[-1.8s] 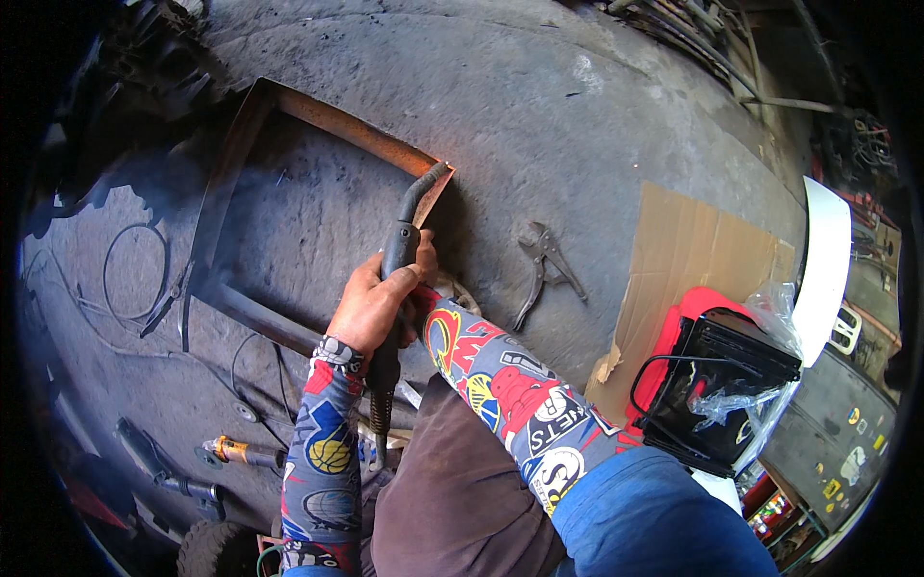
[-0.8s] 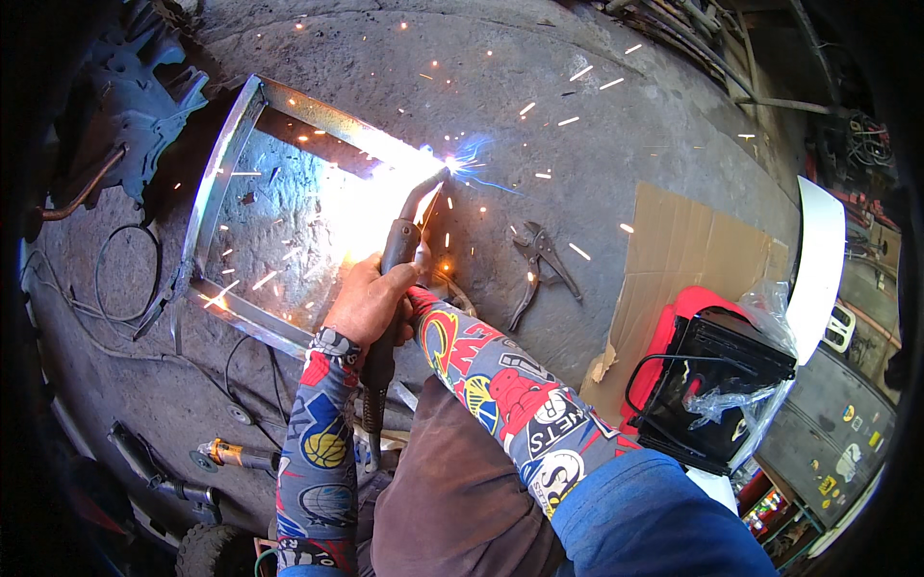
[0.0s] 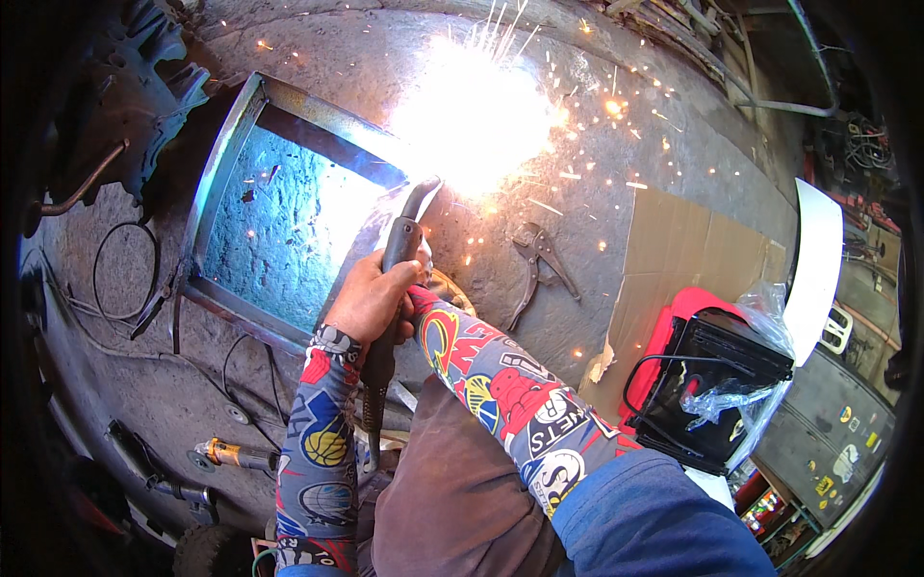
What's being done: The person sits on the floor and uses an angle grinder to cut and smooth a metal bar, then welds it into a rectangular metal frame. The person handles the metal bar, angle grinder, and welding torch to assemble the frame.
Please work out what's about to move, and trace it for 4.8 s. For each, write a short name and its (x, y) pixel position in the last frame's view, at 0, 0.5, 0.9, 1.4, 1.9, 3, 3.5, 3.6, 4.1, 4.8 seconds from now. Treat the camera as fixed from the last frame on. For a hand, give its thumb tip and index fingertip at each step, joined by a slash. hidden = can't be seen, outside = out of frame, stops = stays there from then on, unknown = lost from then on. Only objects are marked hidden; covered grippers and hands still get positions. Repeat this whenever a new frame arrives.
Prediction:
black welding torch: (401, 244) (400, 245) (401, 246) (380, 251) (355, 278) (392, 246) (398, 244) stops
left hand: (417, 262)/(418, 268) (413, 266)/(414, 266) (413, 270)/(417, 270) (390, 271)/(393, 268) (364, 290)/(375, 302) (399, 245)/(407, 272) (406, 246)/(414, 268) stops

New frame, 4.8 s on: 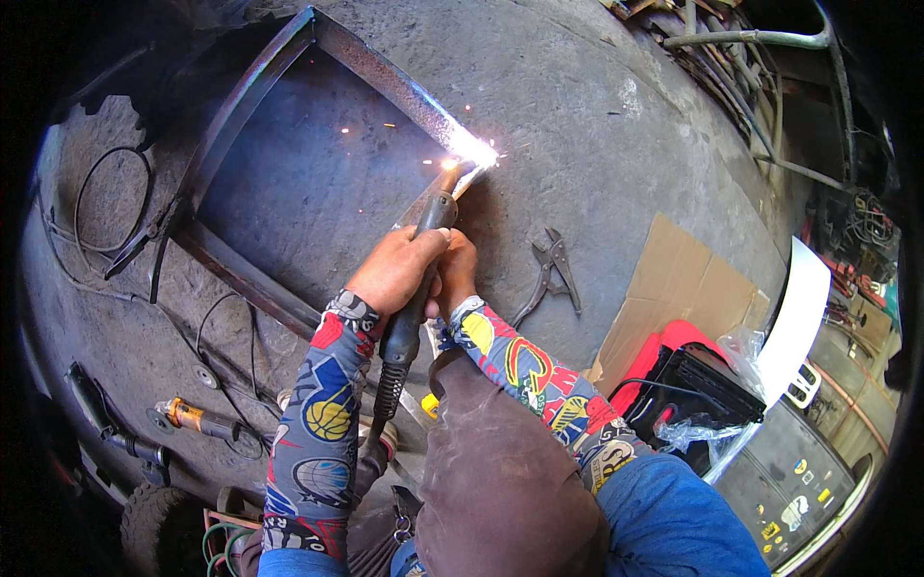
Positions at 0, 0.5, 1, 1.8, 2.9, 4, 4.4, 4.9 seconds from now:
black welding torch: (433, 225) (341, 266) (176, 490) (210, 506) (322, 435) (326, 438) (323, 433) (317, 435)
rectangular steel frame: (326, 170) (326, 170) (314, 202) stops
left hand: (445, 233)/(441, 259) (334, 281)/(356, 278) (200, 522)/(170, 477) (236, 528)/(220, 504) (327, 462)/(304, 435) (330, 460)/(311, 440) (329, 456)/(306, 435) (322, 461)/(302, 434)
right hand: (426, 239)/(425, 243) (420, 230)/(424, 230) (447, 244)/(445, 232) (339, 477)/(342, 451) (328, 434)/(333, 440) stops

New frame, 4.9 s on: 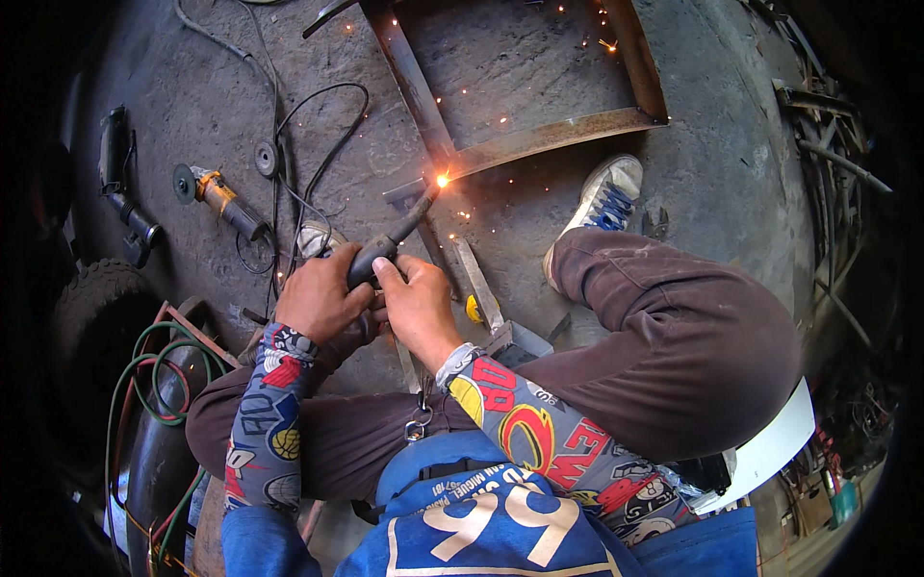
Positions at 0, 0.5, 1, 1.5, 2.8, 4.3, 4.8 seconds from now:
black welding torch: (372, 258) (376, 261) (380, 256) (374, 221) (386, 187) stops
left hand: (363, 286)/(355, 249) (368, 287)/(358, 252) (373, 285)/(360, 255) (375, 245)/(361, 241) (365, 233)/(368, 221) (358, 225)/(363, 214) (369, 220)/(364, 213)
right hand: (378, 262)/(377, 278) (383, 263)/(383, 282) (385, 263)/(384, 270) (370, 239)/(376, 236) (365, 209)/(399, 202) stops

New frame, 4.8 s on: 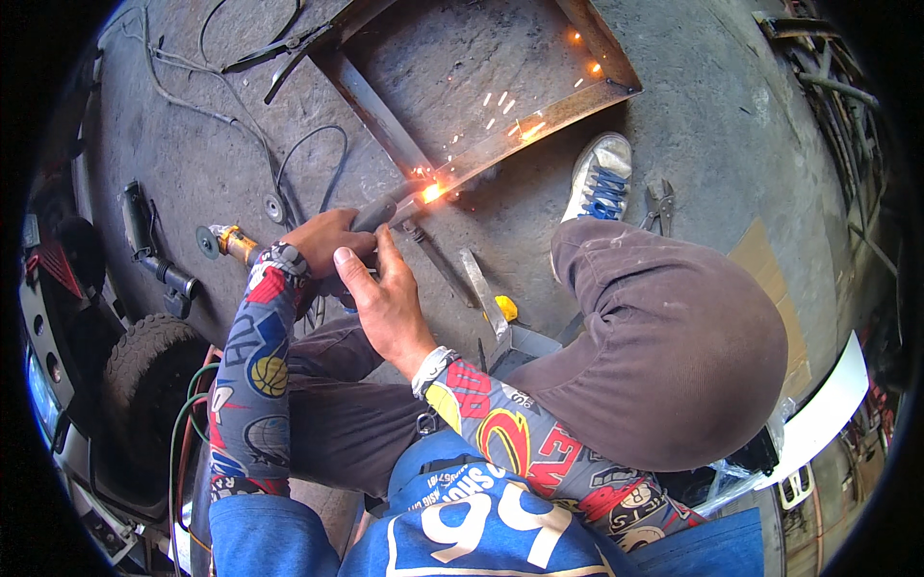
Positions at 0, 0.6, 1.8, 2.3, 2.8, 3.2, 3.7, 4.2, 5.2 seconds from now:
black welding torch: (370, 218) (373, 221) (372, 214) (373, 215) (370, 215) (369, 215) (360, 217) (194, 167) (145, 312)
left hand: (364, 253)/(362, 246) (375, 247)/(355, 238) (377, 238)/(358, 232) (375, 243)/(354, 232) (375, 247)/(356, 235) (374, 237)/(357, 227) (357, 241)/(335, 234) (208, 190)/(211, 194) (113, 295)/(127, 265)
right hand: (341, 251)/(384, 229) (349, 246)/(383, 231) (347, 240)/(386, 227) (348, 241)/(385, 228) (345, 243)/(387, 228) (342, 244)/(380, 226) (326, 259)/(347, 230) (284, 289)/(304, 253) (544, 130)/(550, 148)

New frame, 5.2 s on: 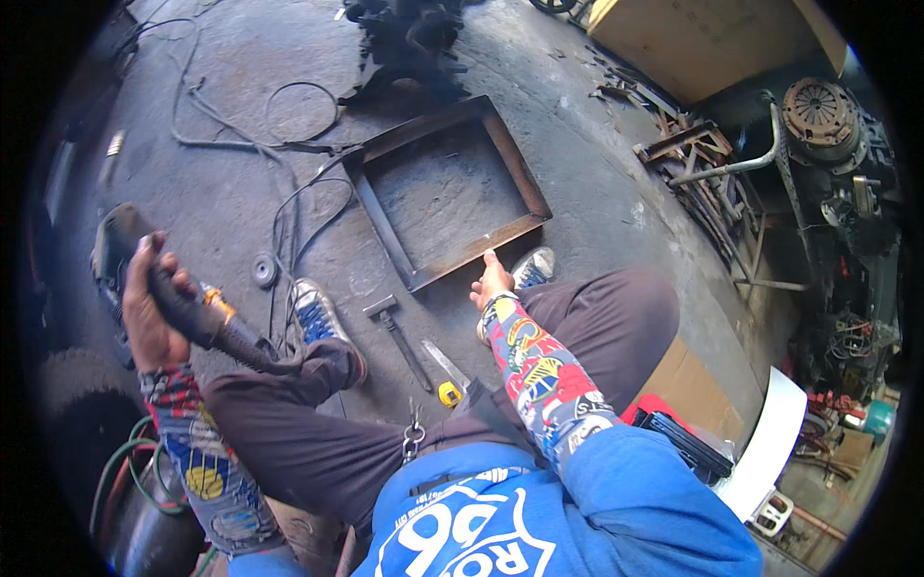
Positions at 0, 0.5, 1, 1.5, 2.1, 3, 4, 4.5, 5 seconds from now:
black welding torch: (162, 288) (138, 286) (134, 276) (139, 267) (146, 231) (158, 247) (173, 222) (231, 200) (251, 170)
rectangular steel frame: (445, 192) (442, 199) (440, 198) (441, 196) (448, 152) (421, 89) (433, 97) (422, 91) (421, 89)
left hand: (143, 246)/(162, 235) (130, 257)/(145, 240) (131, 256)/(147, 240) (136, 247)/(152, 234) (155, 224)/(169, 230) (168, 242)/(183, 239) (181, 218)/(197, 226) (239, 193)/(252, 212) (266, 166)/(271, 189)
right hand: (487, 249)/(487, 266) (477, 255)/(482, 266) (469, 262)/(481, 282) (463, 270)/(466, 274) (465, 140)/(467, 165) (433, 35)/(447, 54) (422, 76)/(446, 80) (415, 89)/(454, 54) (424, 87)/(465, 44)

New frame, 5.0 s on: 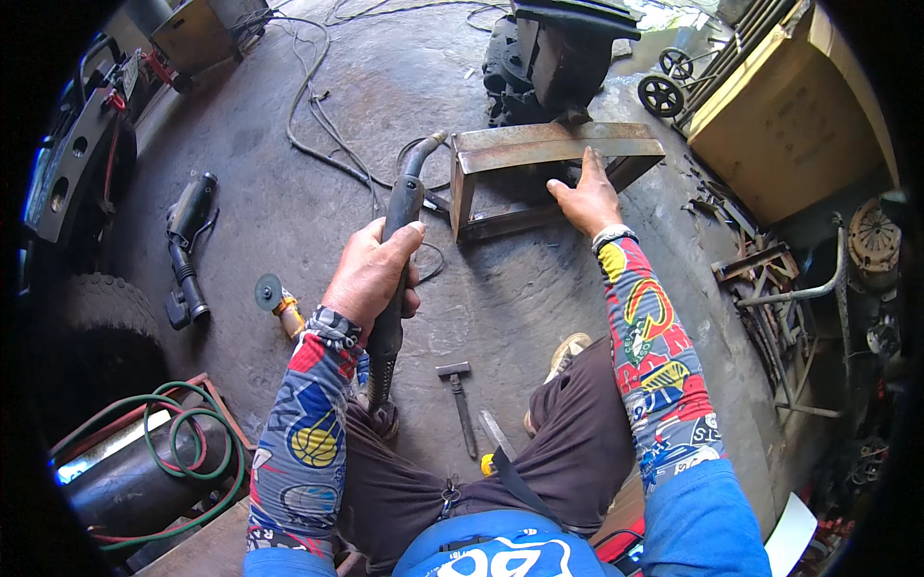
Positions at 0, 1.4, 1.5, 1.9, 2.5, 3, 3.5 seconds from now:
black welding torch: (401, 219) (396, 198) stops
left hand: (419, 223)/(412, 241) (414, 204)/(398, 224) stops
right hand: (553, 182)/(593, 148) (576, 190)/(587, 153) (578, 189)/(587, 152) (574, 190)/(587, 151) (571, 189)/(585, 150) (573, 196)/(589, 154) (573, 205)/(584, 152)

